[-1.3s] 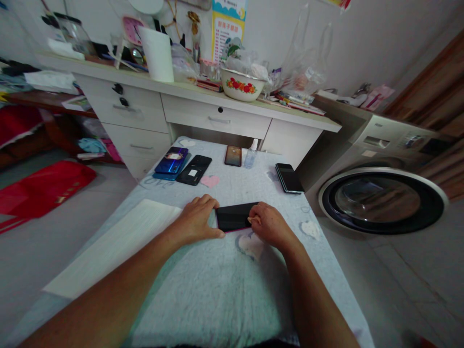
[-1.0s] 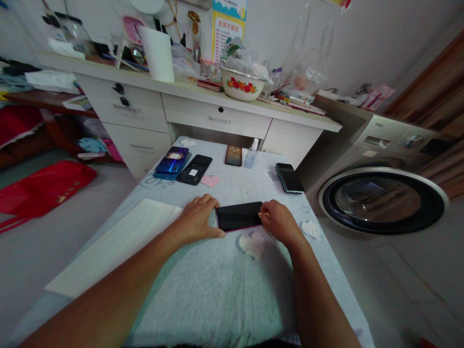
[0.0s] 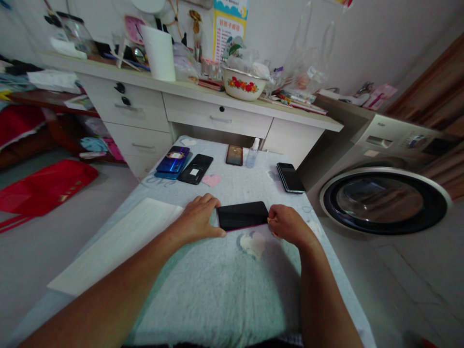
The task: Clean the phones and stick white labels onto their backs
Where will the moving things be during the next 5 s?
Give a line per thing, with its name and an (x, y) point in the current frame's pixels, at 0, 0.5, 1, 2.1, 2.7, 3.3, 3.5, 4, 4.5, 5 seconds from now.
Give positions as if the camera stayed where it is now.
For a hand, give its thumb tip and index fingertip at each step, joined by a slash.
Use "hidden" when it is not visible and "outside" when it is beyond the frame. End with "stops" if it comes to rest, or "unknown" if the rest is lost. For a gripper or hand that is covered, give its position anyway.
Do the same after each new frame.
small cleaning wipe: (270, 220) (260, 225) (267, 222) (242, 228) (243, 226) (230, 229) (227, 230) (223, 232) (231, 228) (230, 227)
right hand: (274, 220)/(272, 224) (267, 226)/(263, 228) (273, 222)/(270, 224) (248, 230)/(244, 231) (248, 226)/(245, 228) (235, 229)/(230, 231) (232, 231)/(226, 231) (226, 233)/(221, 235) (234, 227)/(230, 228) (232, 226)/(229, 228)

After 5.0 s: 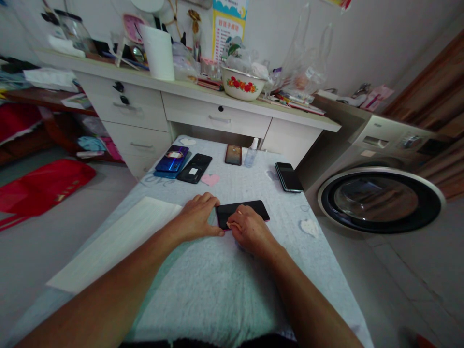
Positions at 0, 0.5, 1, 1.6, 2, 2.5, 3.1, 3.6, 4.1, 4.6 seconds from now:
small cleaning wipe: (229, 225) (240, 219) (255, 213) (265, 210) (264, 208) (262, 204) (259, 200) (260, 202) (259, 200) (254, 204)
right hand: (231, 224)/(228, 226) (242, 218)/(239, 220) (258, 212)/(255, 214) (266, 210)/(265, 212) (266, 208)/(264, 209) (264, 203)/(262, 204) (261, 199)/(258, 200) (263, 202)/(260, 203) (262, 199)/(258, 200) (256, 204)/(253, 206)

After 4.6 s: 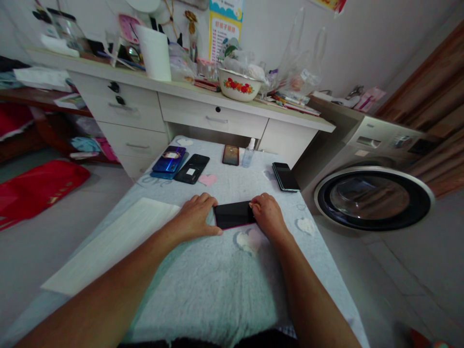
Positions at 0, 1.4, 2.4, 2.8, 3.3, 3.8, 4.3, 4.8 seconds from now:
purple-edged smartphone with black screen: (239, 214) (239, 214) (239, 214) (240, 210) (239, 203) (239, 205) stops
small cleaning wipe: (251, 204) (245, 211) (263, 202) (264, 200) (266, 194) (266, 192) (261, 196) (242, 200)
left hand: (220, 233)/(218, 210) (220, 233)/(219, 208) (222, 231)/(219, 211) (220, 227)/(221, 205) (215, 216)/(221, 198) (217, 206)/(220, 203) (221, 209)/(219, 206) (221, 211)/(216, 210)
right hand: (254, 204)/(251, 205) (247, 210)/(245, 212) (264, 200)/(262, 202) (264, 196)/(263, 200) (266, 191)/(267, 195) (267, 191)/(268, 193) (264, 195)/(261, 196) (246, 202)/(240, 201)

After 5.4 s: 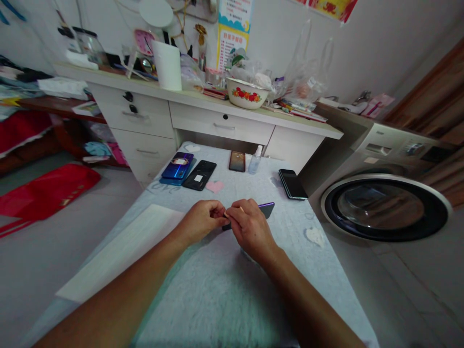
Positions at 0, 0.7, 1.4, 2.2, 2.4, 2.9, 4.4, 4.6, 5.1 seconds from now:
small cleaning wipe: (226, 214) (236, 211) (235, 212) (240, 212) (247, 210) (256, 207) (260, 206) (267, 205) (261, 204)
right hand: (230, 216)/(224, 216) (239, 213)/(233, 212) (238, 213)/(233, 212) (242, 213)/(236, 212) (250, 211)/(244, 210) (259, 208)/(253, 208) (262, 206)/(257, 205) (270, 204)/(265, 204) (265, 206)/(259, 205)

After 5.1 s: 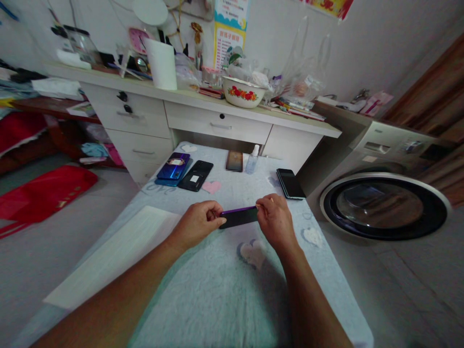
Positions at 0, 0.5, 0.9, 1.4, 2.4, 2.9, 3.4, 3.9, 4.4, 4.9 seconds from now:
small cleaning wipe: (257, 205) (230, 212) (220, 215) (241, 210) (270, 204) (256, 207) (233, 213) (221, 215) (226, 216) (235, 213)
right hand: (261, 207)/(255, 205) (233, 215)/(226, 214) (225, 218)/(216, 214) (245, 212)/(237, 211) (273, 203)/(267, 203) (259, 207)/(252, 206) (237, 214)/(229, 212) (228, 219)/(218, 214) (229, 219)/(221, 216) (239, 215)/(230, 212)

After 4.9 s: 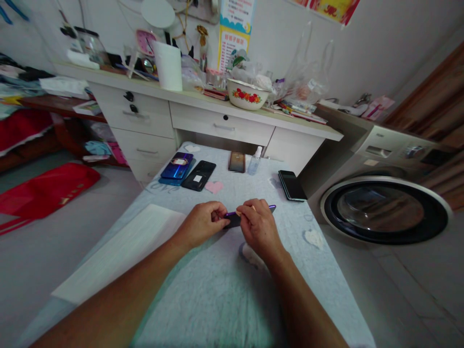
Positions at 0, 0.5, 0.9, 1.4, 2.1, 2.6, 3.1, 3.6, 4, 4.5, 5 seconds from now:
purple-edged smartphone with black screen: (246, 216) (247, 217) (245, 217) (248, 216) (248, 215) (249, 215) (254, 210) (253, 210) (247, 207) (235, 209) (232, 208)
small cleaning wipe: (239, 213) (253, 209) (262, 206) (271, 205) (276, 205) (278, 205) (284, 201) (283, 201) (267, 198) (247, 196) (238, 199)
left hand: (229, 222)/(225, 221) (227, 221)/(225, 220) (228, 221)/(224, 221) (228, 220)/(224, 220) (228, 220)/(225, 220) (229, 220)/(225, 220) (232, 220)/(229, 221) (235, 220)/(233, 220) (232, 220)/(231, 220) (233, 218)/(231, 211) (231, 214)/(230, 209)
right hand: (243, 215)/(234, 212) (255, 209)/(249, 208) (264, 207)/(258, 206) (274, 207)/(268, 205) (276, 204)/(273, 204) (277, 205)/(274, 204) (287, 201)/(282, 199) (287, 206)/(280, 198) (273, 201)/(264, 194) (253, 200)/(242, 194) (245, 202)/(235, 196)

